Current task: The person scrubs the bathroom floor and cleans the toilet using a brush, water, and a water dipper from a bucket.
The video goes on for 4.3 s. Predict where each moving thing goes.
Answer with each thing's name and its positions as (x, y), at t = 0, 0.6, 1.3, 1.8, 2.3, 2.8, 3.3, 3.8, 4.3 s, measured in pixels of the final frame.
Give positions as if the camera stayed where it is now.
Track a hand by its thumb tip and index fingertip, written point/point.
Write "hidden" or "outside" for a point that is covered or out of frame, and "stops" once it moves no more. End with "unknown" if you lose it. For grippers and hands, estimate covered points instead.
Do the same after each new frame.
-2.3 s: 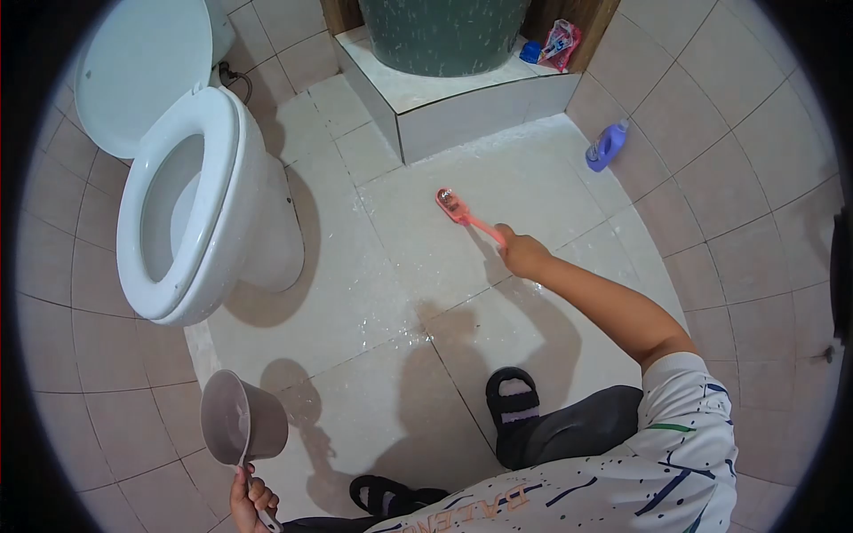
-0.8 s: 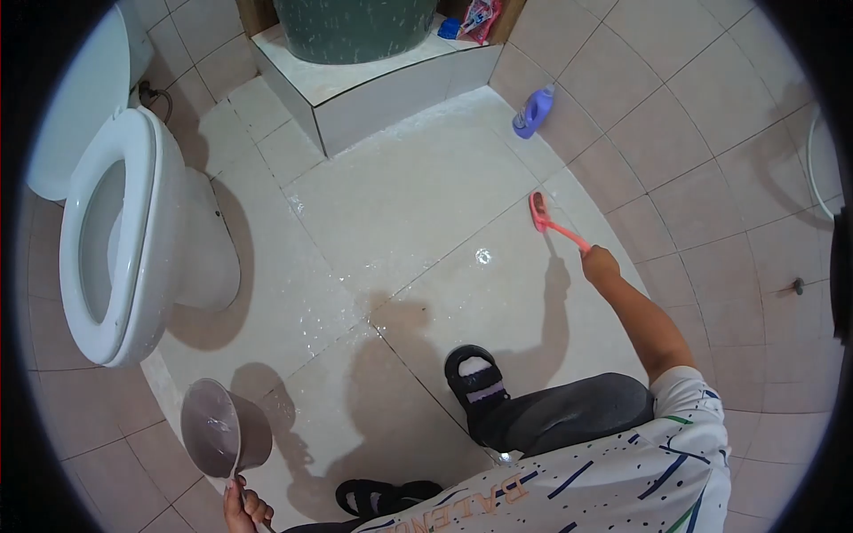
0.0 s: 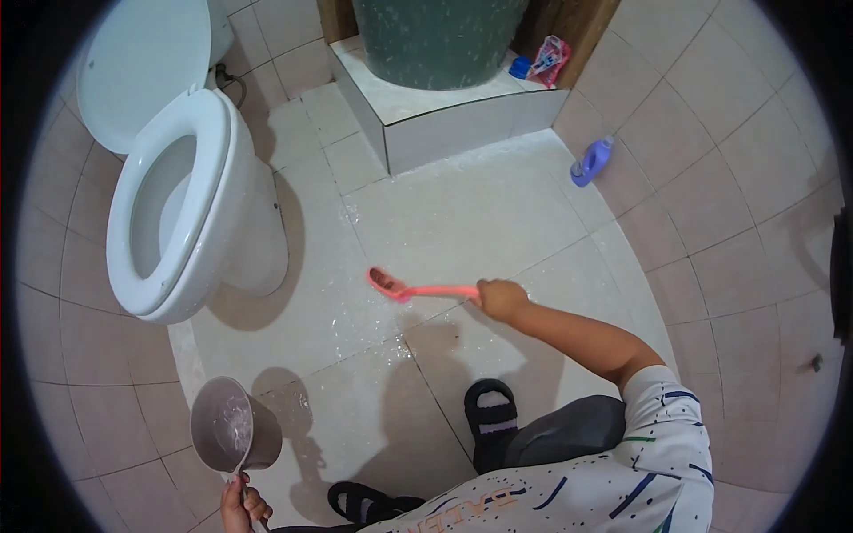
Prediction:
pink long-handled scrub brush: (426, 290) (391, 241) (337, 166) (323, 250) (339, 250) (320, 389) (274, 432) (221, 409) (223, 443)
gray plastic water dipper: (233, 428) (229, 442) (234, 458) (235, 461) (237, 491) (184, 500) (122, 420) (148, 425) (149, 413)
left hand: (230, 477)/(243, 482) (239, 498)/(251, 497) (248, 514)/(264, 514) (252, 519)/(265, 518) outside (206, 529)/(217, 530) (139, 421)/(144, 423) (159, 423)/(166, 425) (163, 418)/(172, 416)
right hand: (486, 292)/(493, 289) (435, 246)/(446, 242) (353, 174)/(360, 180) (362, 238)/(372, 241) (384, 237)/(391, 231) (354, 356)/(362, 342) (294, 413)/(302, 399) (231, 397)/(239, 386) (228, 417)/(233, 406)

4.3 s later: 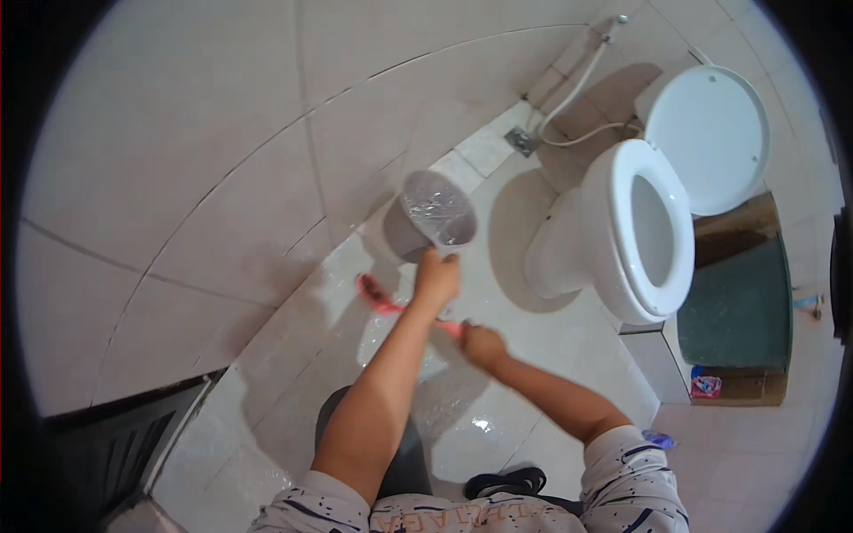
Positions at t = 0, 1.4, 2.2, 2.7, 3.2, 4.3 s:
pink long-handled scrub brush: (401, 310) (481, 178) (450, 177) (421, 217) (387, 266) (283, 469)
gray plastic water dipper: (432, 216) (444, 255) (426, 255) (428, 240) (415, 298) (280, 514)
left hand: (457, 256)/(451, 260) (445, 317)/(439, 315) (430, 326)/(428, 329) (451, 297)/(447, 304) (464, 340)/(460, 351) outside/(344, 523)
right hand: (464, 324)/(474, 322) (496, 201)/(500, 210) (430, 220)/(436, 224) (457, 276)/(463, 265) (380, 307)/(384, 296) (312, 452)/(311, 441)

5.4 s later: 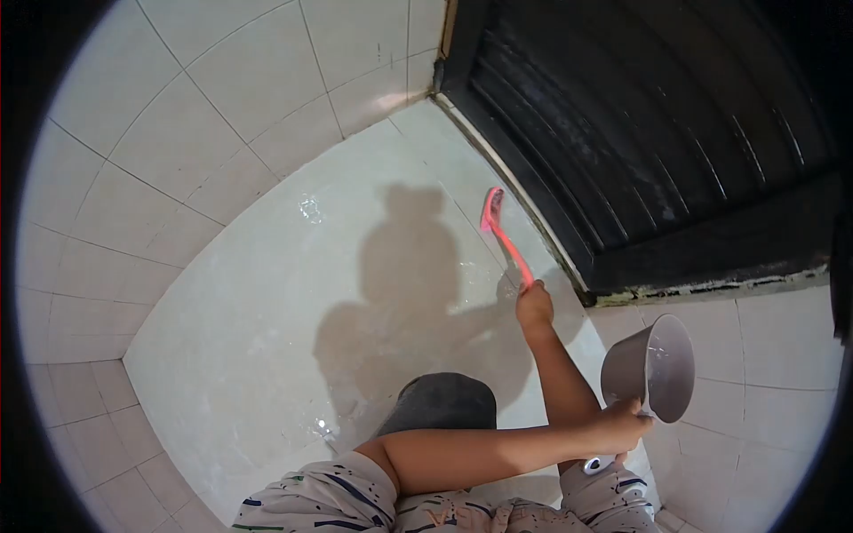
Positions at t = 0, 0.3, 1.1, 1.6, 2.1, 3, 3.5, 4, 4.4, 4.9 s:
pink long-handled scrub brush: (505, 241) (386, 277) (530, 289) (545, 260) (562, 299) (593, 438) (589, 484) outside outside outside
gray plastic water dipper: (650, 370) (632, 322) (572, 224) (628, 282) (650, 379) (643, 390) (641, 426) (590, 526) outside outside
left hand: (653, 418)/(636, 427) (645, 374)/(634, 379) (591, 287)/(581, 293) (629, 351)/(621, 354) (632, 424)/(619, 432) (624, 419)/(613, 412) (610, 450)/(608, 439) (560, 529)/(569, 520) outside outside
right hand: (520, 287)/(524, 292) (451, 284)/(462, 284) (549, 334)/(558, 337) (579, 313)/(590, 315) (569, 355)/(575, 358) (576, 465)/(567, 471) (571, 503)/(556, 508) outside outside outside

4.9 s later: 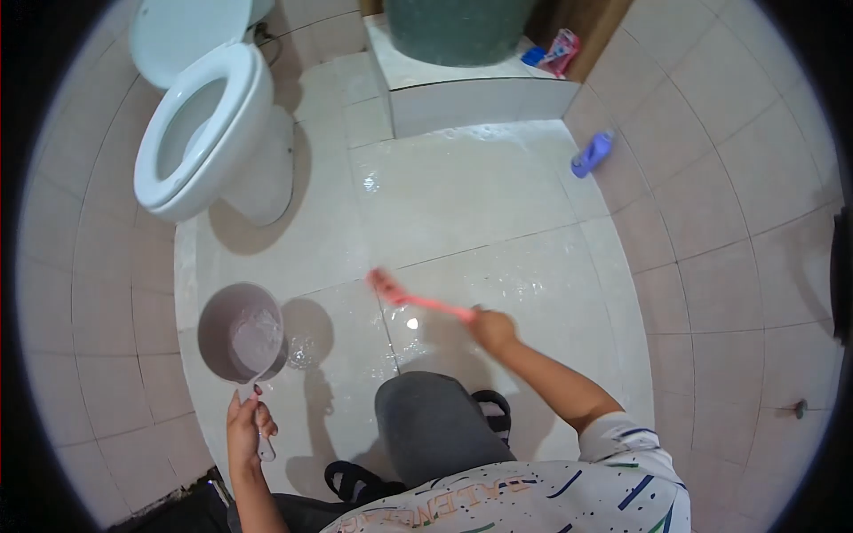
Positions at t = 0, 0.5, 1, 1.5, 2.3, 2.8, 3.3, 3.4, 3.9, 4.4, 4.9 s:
pink long-handled scrub brush: (422, 302) (508, 297) (567, 311) (626, 309) (615, 382) (616, 381) (635, 406) (636, 386) (652, 397) (594, 288) (549, 305)
gray plastic water dipper: (243, 334) (374, 261) (577, 234) (589, 256) (630, 264) (642, 267) (629, 261) (628, 259) (636, 267) (639, 265) (564, 232)
left hand: (256, 397)/(259, 396) (359, 313)/(365, 316) (565, 270)/(570, 276) (585, 289)/(586, 297) (614, 288)/(616, 297) (624, 298)/(623, 306) (614, 293)/(614, 302) (614, 291)/(614, 300) (622, 302)/(621, 311) (625, 301)/(623, 309) (551, 265)/(556, 274)
right hand: (477, 319)/(487, 316) (544, 330)/(549, 330) (585, 352)/(588, 353) (622, 339)/(624, 346) (606, 424)/(602, 431) (590, 405)/(584, 411) (617, 426)/(612, 434) (618, 411)/(616, 418) (648, 428)/(653, 429) (584, 322)/(588, 325) (548, 347)/(547, 351)

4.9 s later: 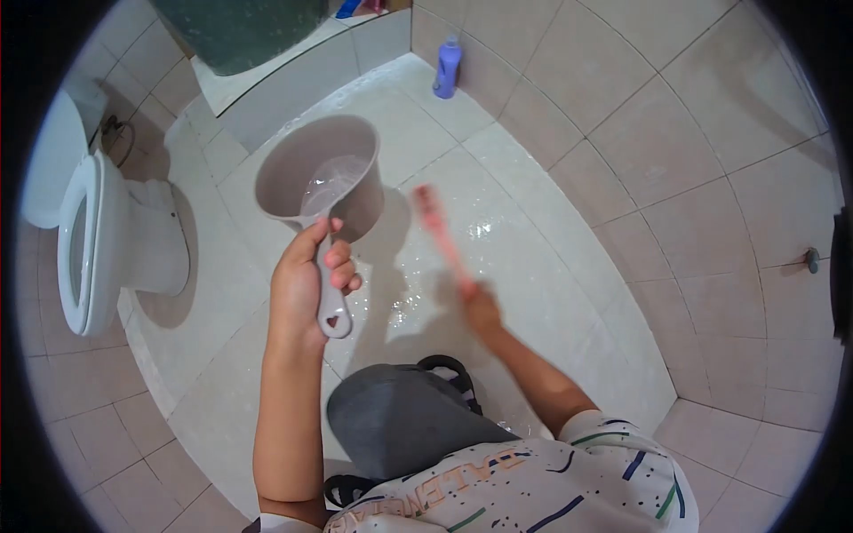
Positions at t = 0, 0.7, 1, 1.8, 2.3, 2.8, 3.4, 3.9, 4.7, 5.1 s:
pink long-handled scrub brush: (446, 245) (338, 345) (435, 307) (449, 342) (471, 336) (547, 423) (558, 483) (527, 514) (472, 449) (534, 480)
gray plastic water dipper: (320, 179) (166, 356) (193, 344) (225, 367) (249, 396) (279, 392) (408, 385) (426, 384) (384, 477) (452, 467)
left hand: (319, 225)/(336, 230) (187, 382)/(196, 381) (220, 373)/(227, 372) (268, 399)/(275, 395) (286, 429)/(294, 425) (309, 422)/(317, 421) (420, 413)/(423, 417) (435, 409)/(438, 413) (381, 491)/(389, 488) (429, 489)/(433, 488)
right hand: (463, 290)/(468, 294) (384, 342)/(403, 336) (436, 339)/(452, 350) (464, 374)/(476, 381) (470, 368)/(476, 374) (536, 452)/(531, 458) (537, 497)/(531, 502) (503, 532)/outside (501, 480)/(506, 479) (537, 513)/(538, 515)

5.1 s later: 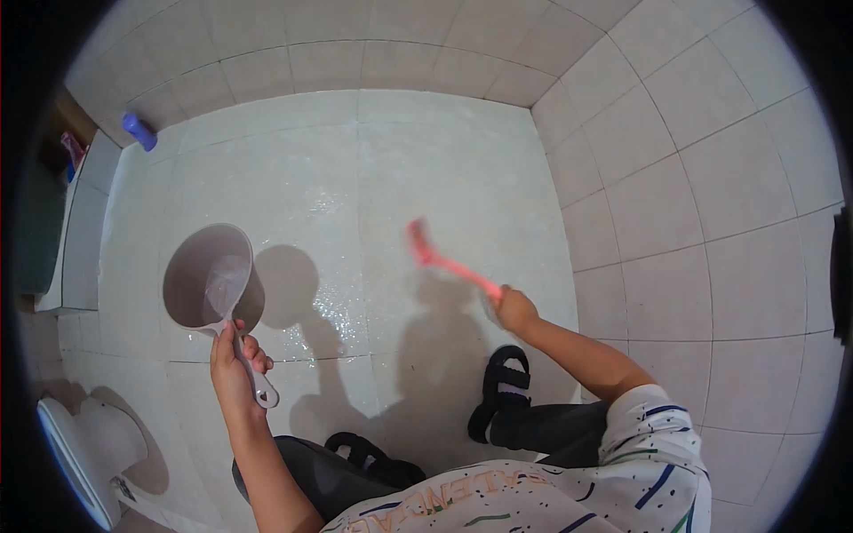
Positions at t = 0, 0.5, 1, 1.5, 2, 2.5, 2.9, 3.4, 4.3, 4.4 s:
pink long-handled scrub brush: (456, 269) (487, 301) (564, 221) (575, 216) (512, 199) (466, 161) (468, 126) (366, 183) (326, 221) (294, 255)
gray plastic water dipper: (212, 280) (205, 322) (210, 316) (217, 308) (229, 306) (239, 299) (279, 298) (243, 358) (173, 390) (177, 401)
left hand: (224, 322)/(241, 324) (198, 369)/(215, 364) (196, 363)/(214, 359) (202, 357)/(221, 354) (210, 355)/(229, 352) (225, 354)/(246, 352) (249, 357)/(279, 353) (237, 430)/(259, 422) (214, 415)/(224, 411) (215, 418)/(227, 414)
right hand: (502, 290)/(511, 293) (538, 310)/(546, 308) (580, 240)/(587, 243) (585, 232)/(589, 239) (542, 219)/(547, 223) (501, 178)/(505, 182) (496, 143)/(499, 150) (408, 185)/(412, 187) (344, 241)/(361, 244) (316, 286)/(331, 281)

